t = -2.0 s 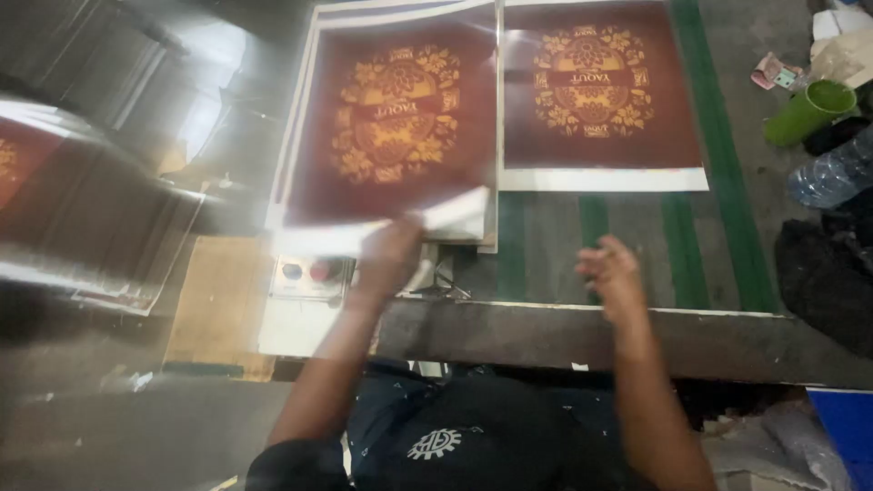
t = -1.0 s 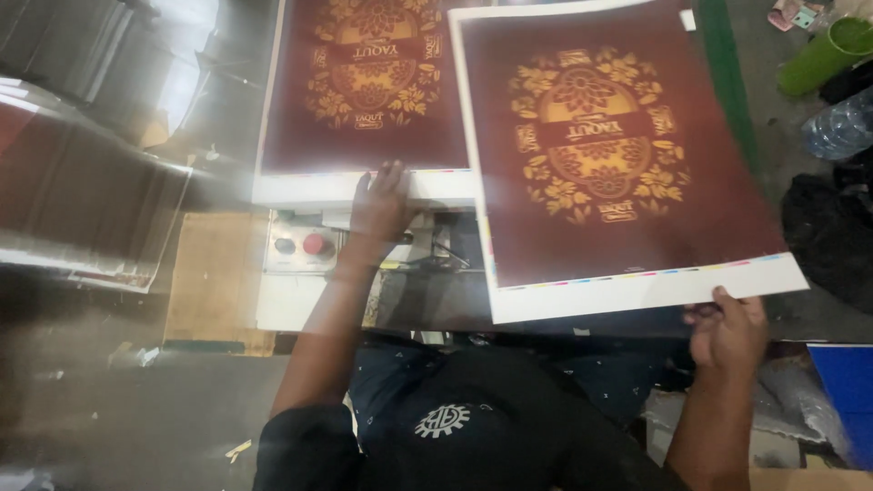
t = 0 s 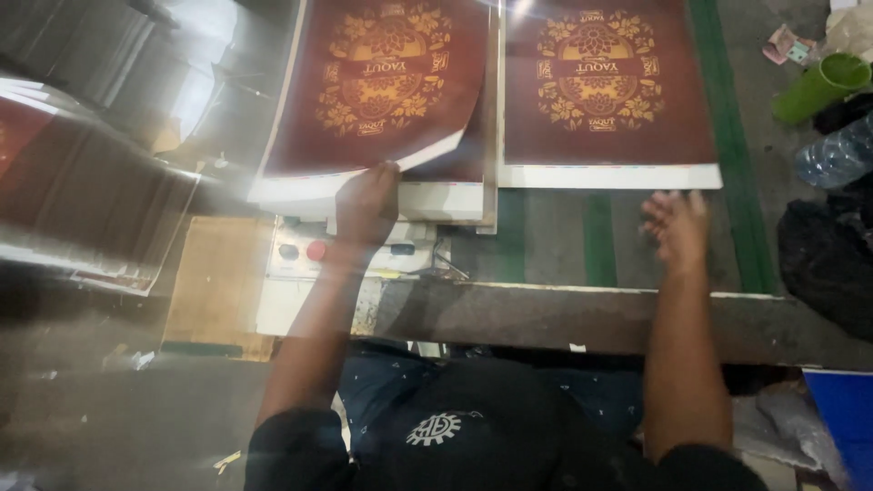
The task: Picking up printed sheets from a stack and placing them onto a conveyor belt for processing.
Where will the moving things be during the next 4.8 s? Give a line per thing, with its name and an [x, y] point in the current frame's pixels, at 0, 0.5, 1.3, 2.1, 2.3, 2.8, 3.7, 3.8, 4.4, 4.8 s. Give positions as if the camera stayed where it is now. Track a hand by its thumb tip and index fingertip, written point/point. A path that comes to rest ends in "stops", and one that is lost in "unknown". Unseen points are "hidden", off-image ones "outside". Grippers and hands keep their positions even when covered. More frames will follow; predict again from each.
maroon and gold printed sheet: [385, 71] [443, 120] [628, 142] [624, 52] [624, 52] [624, 52] hidden hidden hidden hidden
maroon and gold printed sheet: hidden [308, 92] [308, 92] [392, 75] [392, 73] [436, 91] [633, 146] [627, 153] [599, 70] [595, 21]
maroon and gold printed sheet: hidden hidden hidden hidden hidden [312, 90] [312, 90] [392, 79] [387, 79] [452, 118]
left hand: [390, 181]/[393, 180] [518, 268]/[511, 259] [425, 218]/[407, 177] [392, 168]/[393, 172] [386, 163]/[390, 164] [487, 225]/[480, 217] [411, 217]/[409, 193] [397, 208]/[404, 192] [392, 193]/[392, 185] [510, 270]/[511, 251]
right hand: [671, 191]/[680, 187] [537, 268]/[526, 254] [739, 302]/[746, 284] [685, 237]/[706, 229] [633, 263]/[641, 249] [518, 243]/[507, 228] [734, 288]/[747, 272] [728, 280]/[739, 263] [674, 178]/[677, 177] [531, 272]/[524, 253]

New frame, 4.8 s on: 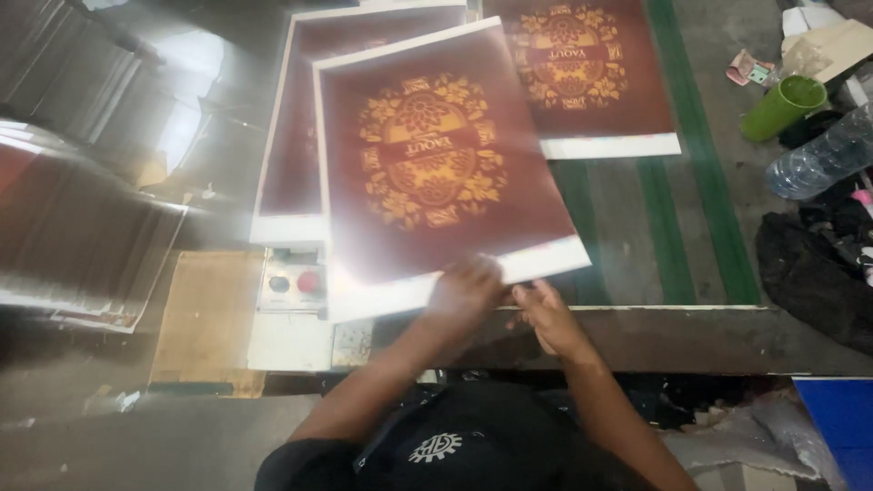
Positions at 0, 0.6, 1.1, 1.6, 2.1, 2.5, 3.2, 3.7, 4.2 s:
maroon and gold printed sheet: [430, 151] [591, 175] [581, 172] [570, 115] [570, 115] [570, 115] hidden hidden hidden
maroon and gold printed sheet: [297, 123] [297, 123] [372, 108] [369, 112] [419, 149] [461, 157] [597, 182] [574, 108] [567, 65]
maroon and gold printed sheet: hidden hidden hidden hidden [307, 143] [307, 143] [369, 113] [365, 112] [426, 165]
left hand: [498, 289]/[497, 271] [412, 243]/[394, 203] [389, 213]/[389, 213] [370, 198]/[372, 199] [486, 277]/[493, 261] [465, 265]/[460, 244] [379, 234]/[387, 218] [365, 217]/[368, 216] [496, 322]/[495, 297]
right hand: [519, 290]/[511, 272] [700, 310]/[706, 295] [668, 264]/[672, 252] [630, 275]/[642, 261] [521, 281]/[512, 265] [582, 276]/[582, 264] [707, 307]/[714, 291] [662, 210]/[659, 201] [514, 302]/[505, 287]

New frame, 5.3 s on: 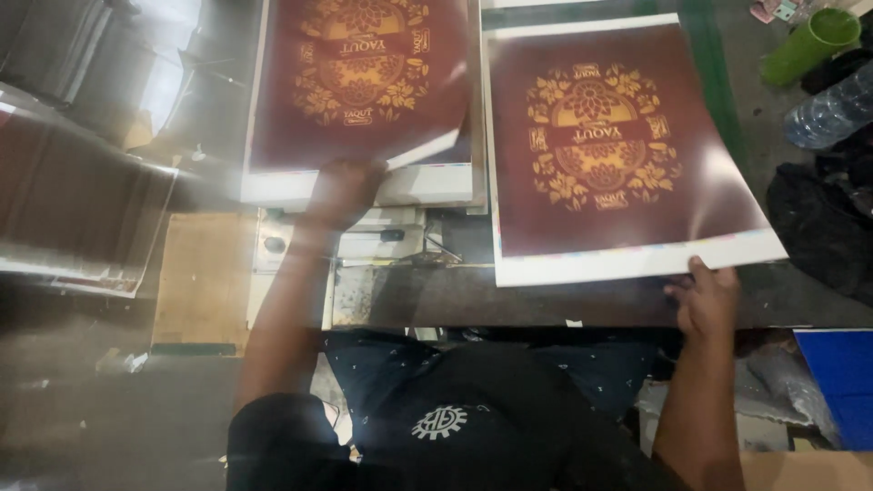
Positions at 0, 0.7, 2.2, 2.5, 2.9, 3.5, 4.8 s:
maroon and gold printed sheet: [599, 136] [588, 35] hidden hidden hidden hidden hidden
maroon and gold printed sheet: [363, 50] [382, 65] [599, 131] [593, 73] [603, 10] [603, 10] hidden
maroon and gold printed sheet: hidden hidden [360, 50] [363, 48] [382, 42] [493, 112] outside
maroon and gold printed sheet: hidden hidden hidden hidden hidden [321, 61] [359, 36]
left hand: [386, 173]/[379, 175] [418, 202]/[413, 188] [397, 198]/[378, 167] [386, 177]/[374, 181] [396, 179]/[398, 169] [474, 226]/[471, 208] [359, 159]/[360, 155]
right hand: [693, 259]/[698, 247] [608, 226]/[612, 211] [695, 259]/[700, 245] [683, 175]/[681, 166] [601, 217]/[606, 201] [609, 243]/[605, 229] [655, 214]/[644, 217]

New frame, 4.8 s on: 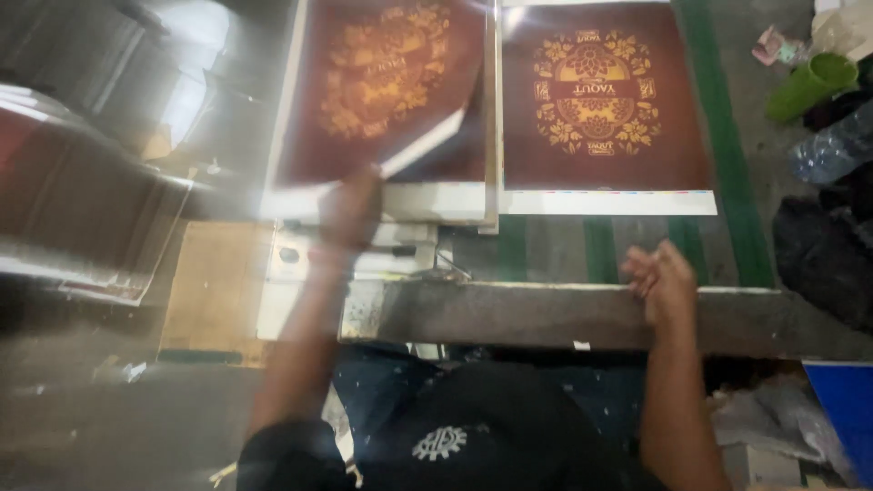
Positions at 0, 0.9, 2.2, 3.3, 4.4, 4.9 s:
maroon and gold printed sheet: [385, 74] [589, 179] outside outside outside hidden
maroon and gold printed sheet: hidden [391, 74] [382, 79] [618, 171] [582, 79] [582, 79]
maroon and gold printed sheet: hidden hidden hidden [386, 73] [400, 94] [510, 178]
left hand: [376, 183]/[377, 180] [439, 222]/[422, 189] [398, 191]/[404, 190] [428, 228]/[389, 178] [440, 223]/[442, 215] [469, 242]/[467, 235]
right hand: [658, 251]/[648, 253] [701, 329]/[707, 313] [661, 211]/[673, 207] [706, 328]/[716, 308] [599, 268]/[603, 251] [633, 298]/[634, 287]

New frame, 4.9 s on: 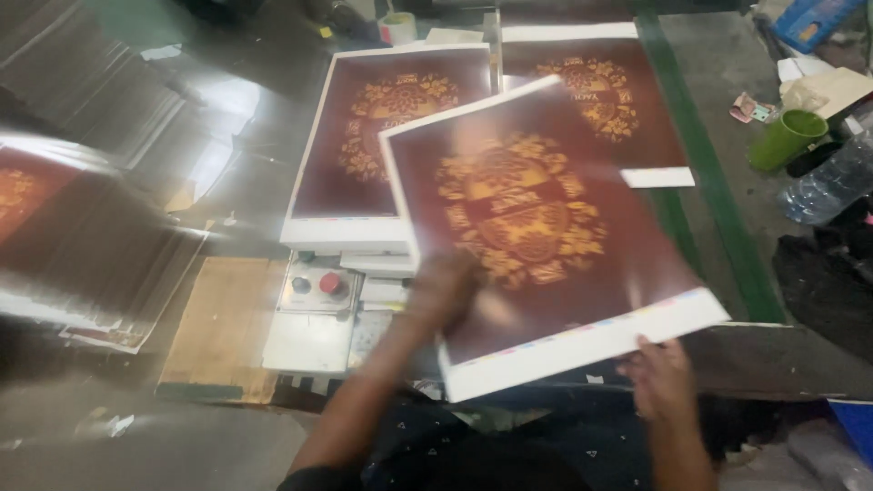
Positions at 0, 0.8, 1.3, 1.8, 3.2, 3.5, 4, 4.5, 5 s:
maroon and gold printed sheet: [521, 210] [607, 226] [589, 160] [589, 160] [589, 160] hidden hidden hidden hidden
maroon and gold printed sheet: [386, 116] [405, 132] [403, 135] [466, 183] [598, 192] [577, 91] stops
maroon and gold printed sheet: hidden hidden hidden [342, 134] [406, 129] [404, 130] [469, 174] [533, 195] [618, 243]
left hand: [480, 278]/[477, 272] [418, 240]/[401, 231] [395, 228]/[400, 217] [531, 318]/[528, 301] [413, 244]/[394, 216] [392, 223]/[397, 219] [519, 319]/[521, 302] [468, 265]/[464, 256] [428, 249]/[403, 221]
right hand: [640, 336]/[640, 325] [705, 348]/[712, 333] [682, 311]/[696, 304] [564, 323]/[557, 300] [699, 313]/[699, 301] [683, 285]/[685, 274] [556, 319]/[552, 295] [645, 322]/[650, 306] [735, 388]/[746, 366]

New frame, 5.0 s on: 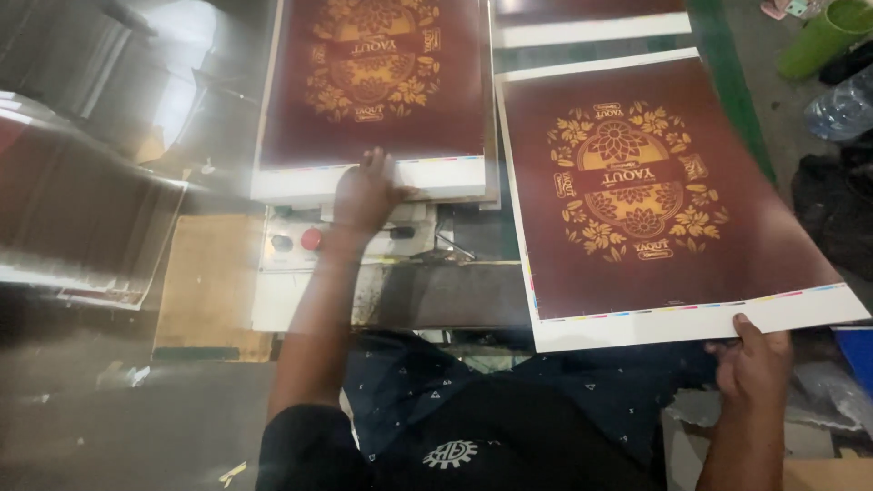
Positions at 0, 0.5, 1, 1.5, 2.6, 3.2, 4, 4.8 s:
maroon and gold printed sheet: [630, 180] [611, 105] outside outside hidden hidden hidden hidden
maroon and gold printed sheet: [375, 50] [377, 52] [418, 83] [510, 134] [607, 109] [607, 3] [607, 3] hidden
maroon and gold printed sheet: hidden hidden [274, 75] [274, 75] [374, 48] [416, 88] [557, 123] [602, 102]
maroon and gold printed sheet: hidden hidden hidden hidden hidden [277, 73] [277, 73] [371, 46]
left hand: [416, 192]/[386, 161] [384, 167]/[387, 161] [499, 228]/[500, 217] [500, 224]/[493, 216] [395, 175]/[378, 170] [467, 227]/[465, 220] [396, 187]/[382, 153] [380, 178]/[371, 174]
right hand: [737, 318]/[751, 295] [675, 202]/[678, 194] [578, 239]/[577, 217] [639, 270]/[638, 259] [694, 220]/[699, 206] [575, 252]/[575, 231] [690, 267]/[689, 257] [698, 205]/[700, 192]

